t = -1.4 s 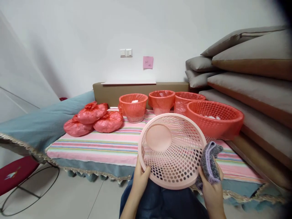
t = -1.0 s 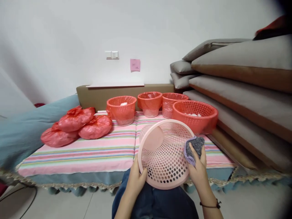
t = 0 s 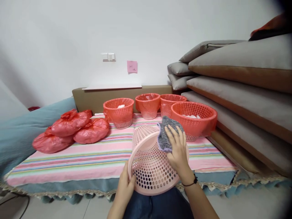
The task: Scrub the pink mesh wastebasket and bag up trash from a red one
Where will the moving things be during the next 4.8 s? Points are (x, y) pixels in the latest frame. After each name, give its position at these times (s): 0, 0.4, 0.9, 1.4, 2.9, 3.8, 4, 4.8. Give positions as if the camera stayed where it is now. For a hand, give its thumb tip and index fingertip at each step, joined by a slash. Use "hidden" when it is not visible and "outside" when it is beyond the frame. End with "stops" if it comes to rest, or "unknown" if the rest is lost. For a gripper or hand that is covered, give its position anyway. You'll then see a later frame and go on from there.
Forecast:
pink mesh wastebasket: (154, 158) (154, 159) (155, 160) (149, 157) (162, 156) (159, 155) (158, 155) (153, 161)
gray scrubbing cloth with purple trim: (169, 134) (189, 155) (154, 138) (163, 132) (173, 132) (171, 132) (169, 133) (146, 140)
left hand: (134, 173)/(130, 157) (133, 174)/(130, 158) (133, 169)/(132, 154) (130, 166)/(126, 153) (145, 179)/(144, 173) (148, 176)/(144, 168) (148, 176)/(146, 175) (129, 167)/(130, 155)
right hand: (169, 148)/(165, 127) (183, 159)/(193, 147) (154, 150)/(144, 135) (161, 146)/(156, 127) (171, 141)/(167, 124) (166, 141)/(164, 125) (165, 141)/(163, 125) (145, 152)/(131, 141)

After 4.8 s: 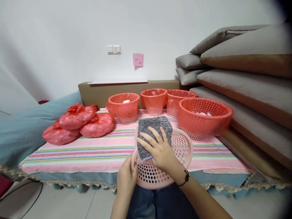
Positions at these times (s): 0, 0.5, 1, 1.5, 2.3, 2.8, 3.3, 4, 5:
pink mesh wastebasket: (160, 158) (161, 155) (161, 155) (160, 155) (162, 157) (159, 153) (160, 155) (164, 156) (152, 157)
gray scrubbing cloth with purple trim: (154, 137) (173, 132) (181, 132) (177, 131) (159, 138) (182, 132) (169, 134) (161, 137) (181, 150)
left hand: (135, 163)/(136, 151) (139, 162)/(142, 151) (139, 163)/(142, 152) (136, 164)/(139, 154) (137, 162)/(138, 149) (137, 159)/(138, 148) (136, 160)/(139, 147) (141, 159)/(145, 145) (129, 160)/(129, 151)
right hand: (152, 149)/(138, 137) (170, 147)/(164, 128) (179, 147)/(178, 126) (173, 147)/(172, 126) (156, 153)/(144, 136) (183, 139)/(182, 124) (172, 143)/(161, 128) (159, 141)/(149, 135) (181, 148)/(183, 137)

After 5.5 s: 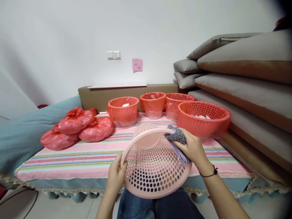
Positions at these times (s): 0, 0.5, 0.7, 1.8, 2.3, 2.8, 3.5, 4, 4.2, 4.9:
gray scrubbing cloth with purple trim: (178, 142) (179, 150) (178, 149) (189, 181) (190, 184) (182, 184) (169, 198) (167, 196) (167, 199) (179, 197)
left hand: (126, 162)/(129, 153) (129, 162)/(138, 144) (131, 163)/(143, 144) (190, 174)/(179, 150) (182, 170)/(186, 167) (174, 176)/(169, 163) (161, 184)/(163, 180) (159, 181)/(158, 180) (160, 185)/(158, 175) (161, 194)/(169, 190)
right hand: (173, 139)/(174, 129) (175, 148)/(176, 137) (174, 147)/(174, 137) (192, 131)/(191, 125) (197, 184)/(199, 174) (190, 184)/(188, 174) (177, 187)/(177, 185) (174, 190)/(174, 182) (176, 193)/(179, 185) (191, 204)/(181, 177)

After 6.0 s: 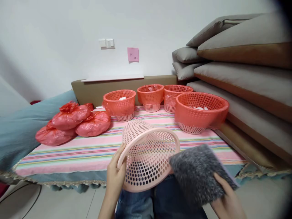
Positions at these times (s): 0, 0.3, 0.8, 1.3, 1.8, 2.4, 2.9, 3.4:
pink mesh wastebasket: (147, 155) (152, 149) (156, 149) (158, 150) (156, 149) (154, 153) (150, 153) (145, 137)
gray scrubbing cloth with purple trim: (202, 175) (216, 159) (211, 141) (153, 131) (183, 128) (143, 144) (127, 177) (140, 178)
left hand: (126, 156)/(126, 145) (134, 155)/(131, 145) (136, 158)/(135, 144) (138, 157)/(140, 141) (138, 158)/(138, 143) (116, 156)/(109, 137) (145, 145)/(145, 130) (130, 120)/(132, 121)
right hand: (212, 172)/(204, 167) (216, 160)/(214, 151) (204, 142)/(205, 139) (147, 142)/(139, 128) (174, 134)/(180, 119) (131, 163)/(124, 151) (118, 189)/(108, 182) (144, 194)/(132, 190)

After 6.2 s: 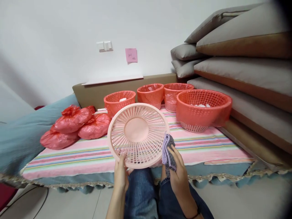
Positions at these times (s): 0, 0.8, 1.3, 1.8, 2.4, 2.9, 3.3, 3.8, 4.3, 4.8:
pink mesh wastebasket: hidden (149, 141) (144, 138) (139, 139) (155, 147) (141, 143) (151, 145) (155, 150) stops
gray scrubbing cloth with purple trim: (169, 154) (179, 125) (166, 160) (167, 159) (163, 117) (189, 133) (188, 153) (182, 137) (177, 123) (188, 138)
right hand: (170, 163)/(167, 149) (180, 139)/(173, 123) (167, 175)/(155, 158) (170, 174)/(157, 160) (160, 132)/(154, 115) (195, 129)/(195, 123) (189, 150)/(193, 143) unknown

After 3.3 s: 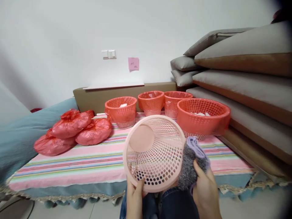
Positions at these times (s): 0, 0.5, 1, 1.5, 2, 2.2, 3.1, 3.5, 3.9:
pink mesh wastebasket: (154, 153) (158, 158) (156, 154) (158, 155) (162, 160) (166, 156) (170, 161) stops
gray scrubbing cloth with purple trim: (193, 162) (187, 145) (181, 130) (192, 146) (156, 142) (190, 136) (237, 180) (245, 176) (181, 141)
left hand: (143, 175)/(129, 164) (148, 179)/(139, 164) (141, 173)/(129, 159) (143, 175)/(136, 161) (143, 170)/(138, 160) (138, 162)/(133, 155) (145, 172)/(143, 158) (146, 172)/(143, 159) (148, 170)/(145, 156)

